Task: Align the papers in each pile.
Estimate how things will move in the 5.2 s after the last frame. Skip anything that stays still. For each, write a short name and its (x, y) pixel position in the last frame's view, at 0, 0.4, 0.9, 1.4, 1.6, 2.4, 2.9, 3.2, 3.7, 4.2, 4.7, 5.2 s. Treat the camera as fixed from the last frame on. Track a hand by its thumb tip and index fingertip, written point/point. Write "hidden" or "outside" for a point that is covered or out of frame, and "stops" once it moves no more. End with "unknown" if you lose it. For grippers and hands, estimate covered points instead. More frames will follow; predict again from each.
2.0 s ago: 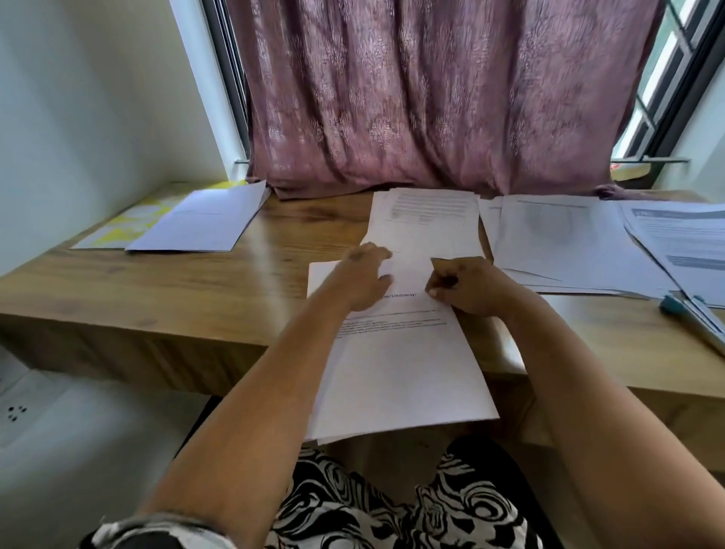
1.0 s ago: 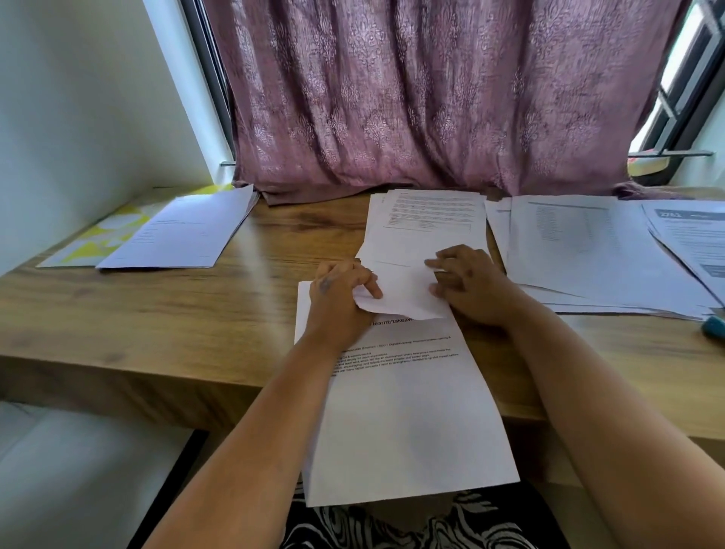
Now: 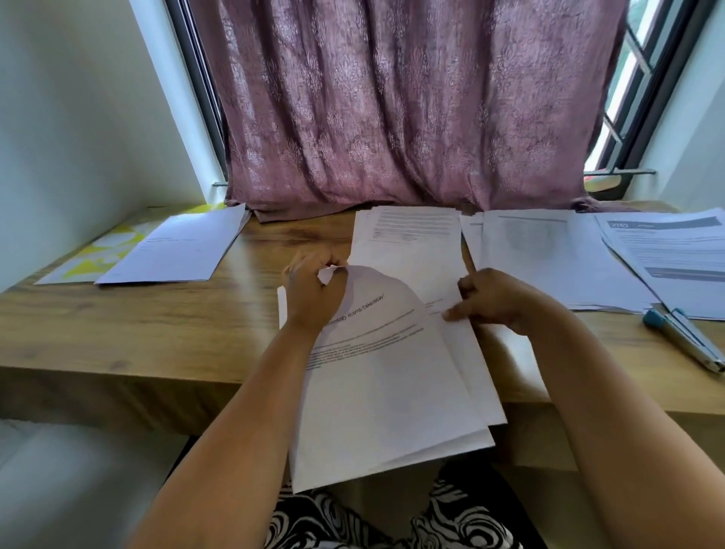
stack of printed report pages: (385, 374) (383, 368) (374, 387) (382, 394) (385, 396) (384, 390) (385, 386) (383, 385) (386, 389) (382, 388) (386, 395) (379, 403)
left hand: (339, 265)/(341, 273) (358, 288)/(329, 249) (272, 251)/(291, 265) (365, 316)/(341, 289) (365, 318)/(341, 286) (325, 304)/(337, 296) (325, 288)/(328, 291) (326, 289)/(336, 287) (325, 293)/(336, 291) (332, 290)/(330, 282) (329, 294)/(324, 280) (309, 306)/(277, 297)
right hand: (440, 320)/(446, 303) (532, 177)/(530, 168) (414, 320)/(420, 292) (397, 314)/(410, 292) (425, 295)/(415, 272) (408, 300)/(405, 283) (418, 307)/(426, 272) (451, 280)/(455, 260) (467, 282)/(464, 262) (481, 279)/(482, 269) (489, 182)/(479, 164) (407, 334)/(411, 307)

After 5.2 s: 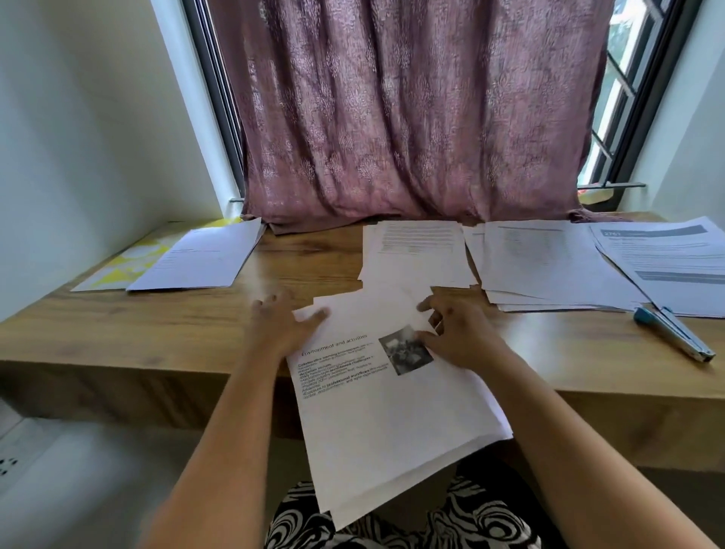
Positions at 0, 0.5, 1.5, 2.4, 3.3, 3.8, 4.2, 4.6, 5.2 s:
stack of printed report pages: (391, 396) (397, 396) (398, 392) (408, 385) (409, 381) (413, 387) (402, 396) stops
left hand: (325, 307)/(295, 300) (342, 327)/(305, 297) (337, 320)/(280, 273) (343, 319)/(301, 278) (350, 318)/(336, 300) (350, 322)/(356, 318) (323, 274)/(349, 312) (345, 310)/(320, 292) (341, 304)/(342, 301)
right hand: (416, 331)/(419, 307) (421, 297)/(418, 280) (438, 288)/(456, 271) (528, 159)/(523, 155) (424, 343)/(445, 306) (427, 347)/(446, 324) (396, 382)/(373, 328) (431, 285)/(428, 265) (404, 315)/(409, 290)

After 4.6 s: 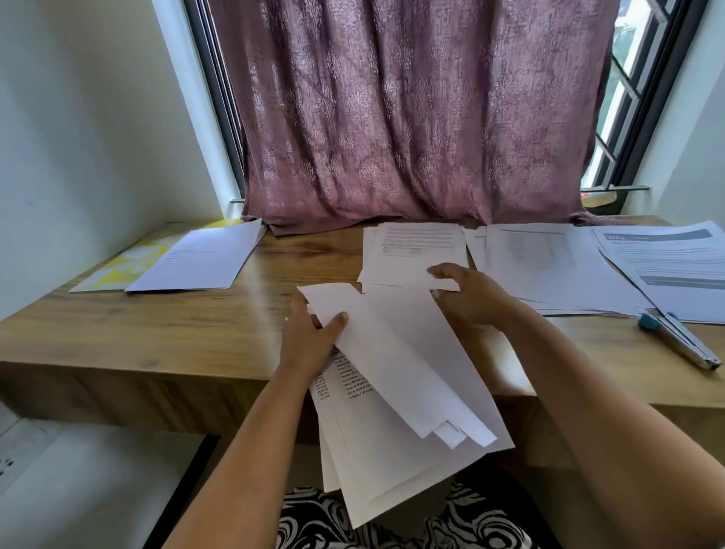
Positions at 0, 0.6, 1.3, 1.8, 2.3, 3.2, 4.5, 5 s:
stack of printed report pages: (399, 396) (398, 396) (390, 390) (402, 382) (415, 383) (406, 393) (396, 387) (393, 382)
left hand: (344, 314)/(319, 295) (340, 307)/(341, 304) (321, 296)/(323, 293) (354, 250)/(355, 256) (274, 273)/(287, 298) (375, 319)/(364, 309) (350, 305)/(307, 252) (409, 271)/(364, 266)
right hand: (432, 289)/(428, 268) (404, 318)/(409, 293) (462, 284)/(475, 274) (539, 220)/(538, 221) (453, 319)/(455, 299) (396, 360)/(386, 360) (481, 312)/(482, 305) (474, 259)/(470, 257)

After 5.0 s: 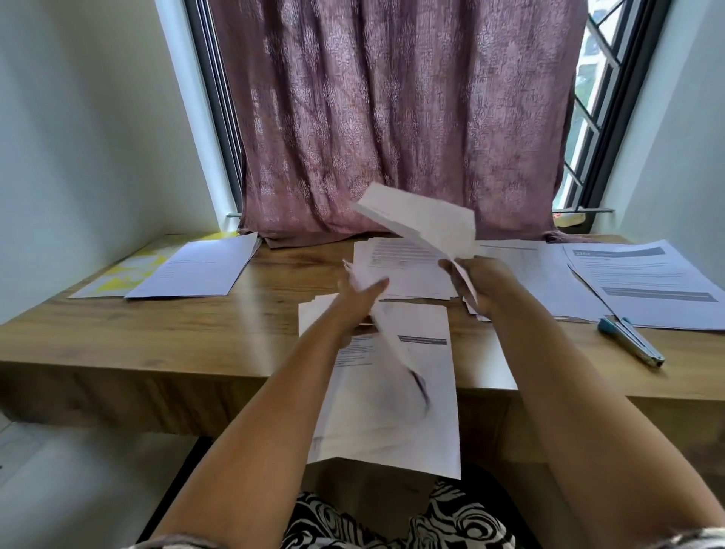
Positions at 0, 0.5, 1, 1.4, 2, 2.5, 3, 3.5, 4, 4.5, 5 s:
stack of printed report pages: (379, 379) (386, 374) (387, 377) (392, 356) (388, 363) (388, 358) (382, 367) (377, 368) (374, 368) (366, 369) (369, 362)
left hand: (394, 277)/(354, 274) (309, 290)/(295, 302) (350, 336)/(330, 311) (352, 336)/(331, 311) (331, 319)/(285, 299) (334, 336)/(337, 321) (332, 335)/(329, 319) (331, 336)/(326, 316) (325, 330)/(311, 304) (293, 322)/(253, 318) (319, 322)/(278, 315)
right hand: (453, 268)/(449, 267) (420, 346)/(435, 335) (438, 311)/(441, 300) (465, 230)/(467, 231) (426, 315)/(456, 287) (417, 274)/(431, 273) (460, 327)/(464, 305) (497, 194)/(491, 190) (465, 217)/(455, 216) (396, 320)/(424, 306) (396, 309)/(397, 297)

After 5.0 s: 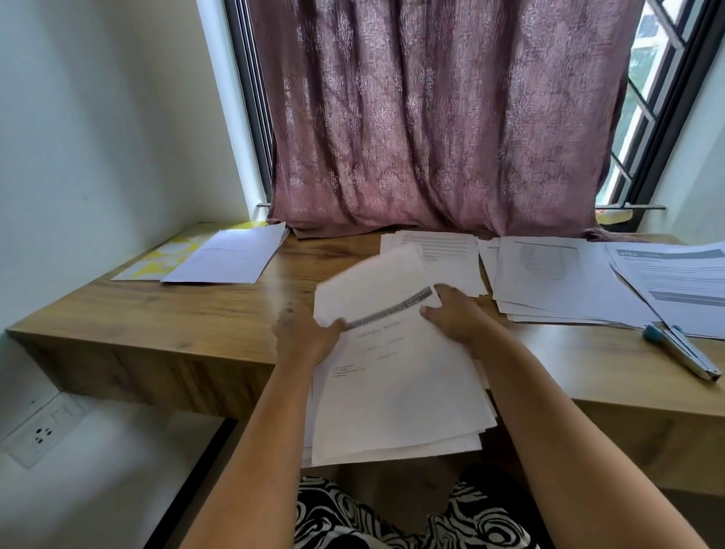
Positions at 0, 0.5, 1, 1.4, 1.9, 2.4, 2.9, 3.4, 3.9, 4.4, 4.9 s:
stack of printed report pages: (393, 357) (424, 199) (421, 233) (374, 269) (314, 255) stops
stack of pages with dense text and a table: (439, 260) (439, 260) (439, 260) (439, 260) (439, 260) (439, 260) (439, 260) (429, 258) (427, 255) (422, 240) (415, 251)
left hand: (344, 315)/(304, 305) (361, 204)/(357, 189) (357, 258)/(358, 249) (329, 306)/(327, 287) (267, 289)/(260, 276) (267, 283)/(262, 271) (307, 275)/(296, 251) (411, 268)/(378, 263) (389, 261)/(386, 257) (376, 282)/(372, 265) (363, 263)/(362, 248)
right hand: (422, 305)/(424, 292) (478, 203)/(508, 186) (475, 255)/(486, 242) (425, 309)/(431, 293) (349, 274)/(354, 269) (348, 278)/(353, 279) (442, 273)/(437, 264) (452, 276)/(469, 271) (447, 279)/(463, 270) (460, 261)/(470, 244) (460, 271)/(472, 245)

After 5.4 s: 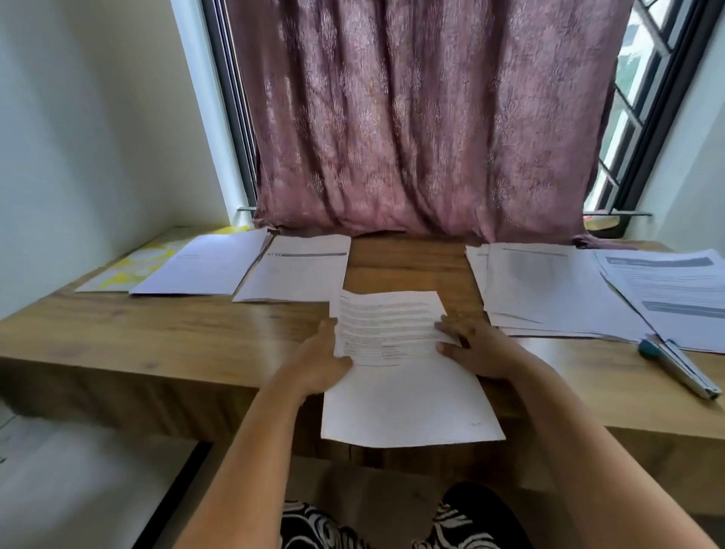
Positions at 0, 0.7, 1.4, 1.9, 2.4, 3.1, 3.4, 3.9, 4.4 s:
stack of pages with dense text and a table: (402, 364) (403, 378) (405, 383) (407, 393) (412, 387) (396, 386) (396, 376) (392, 401) (388, 402)
left hand: (358, 352)/(344, 314) (383, 333)/(344, 274) (364, 320)/(357, 309) (364, 323)/(351, 327) (355, 323)/(350, 320) (339, 302)/(342, 295) (316, 304)/(326, 296) (363, 326)/(353, 316) (356, 317)/(346, 309)
right hand: (436, 343)/(436, 318) (413, 336)/(399, 313) (416, 322)/(411, 293) (430, 303)/(435, 298) (431, 292)/(431, 290) (523, 155)/(534, 145) (456, 255)/(459, 244) (416, 344)/(419, 337) (413, 329)/(411, 306)

